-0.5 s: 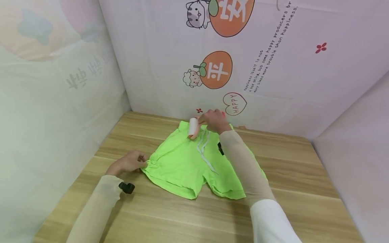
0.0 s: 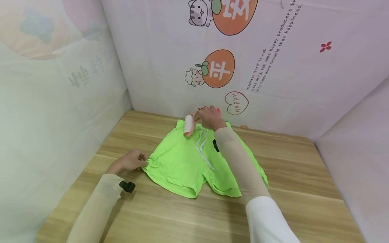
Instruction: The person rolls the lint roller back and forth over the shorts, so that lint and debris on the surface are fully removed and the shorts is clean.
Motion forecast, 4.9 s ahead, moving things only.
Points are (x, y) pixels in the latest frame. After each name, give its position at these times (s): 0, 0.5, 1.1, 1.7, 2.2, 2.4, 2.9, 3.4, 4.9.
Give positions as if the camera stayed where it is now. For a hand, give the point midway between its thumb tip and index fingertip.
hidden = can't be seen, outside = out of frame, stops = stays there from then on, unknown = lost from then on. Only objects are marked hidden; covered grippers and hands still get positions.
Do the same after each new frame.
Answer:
pink lint roller with white roll: (190, 124) (188, 124) (184, 125) (167, 127) (161, 141) (158, 152) (172, 159) (206, 154) (290, 173)
left hand: (151, 164) (151, 164) (152, 164) (151, 164) (150, 164) (151, 164) (147, 165) (144, 166) (147, 166)
right hand: (202, 121) (198, 121) (197, 122) (185, 125) (180, 135) (178, 145) (192, 151) (226, 149) (319, 173)

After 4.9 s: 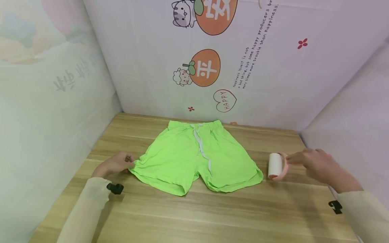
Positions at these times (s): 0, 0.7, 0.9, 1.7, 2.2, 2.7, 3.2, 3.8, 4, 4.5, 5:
pink lint roller with white roll: (276, 165) (246, 158) (238, 157) (202, 153) (182, 155) (162, 159) (147, 169) (176, 156) (194, 148) (237, 143) (268, 138)
right hand: (303, 164) (266, 155) (259, 152) (221, 147) (199, 147) (180, 151) (168, 160) (198, 151) (216, 148) (260, 151) (283, 150)

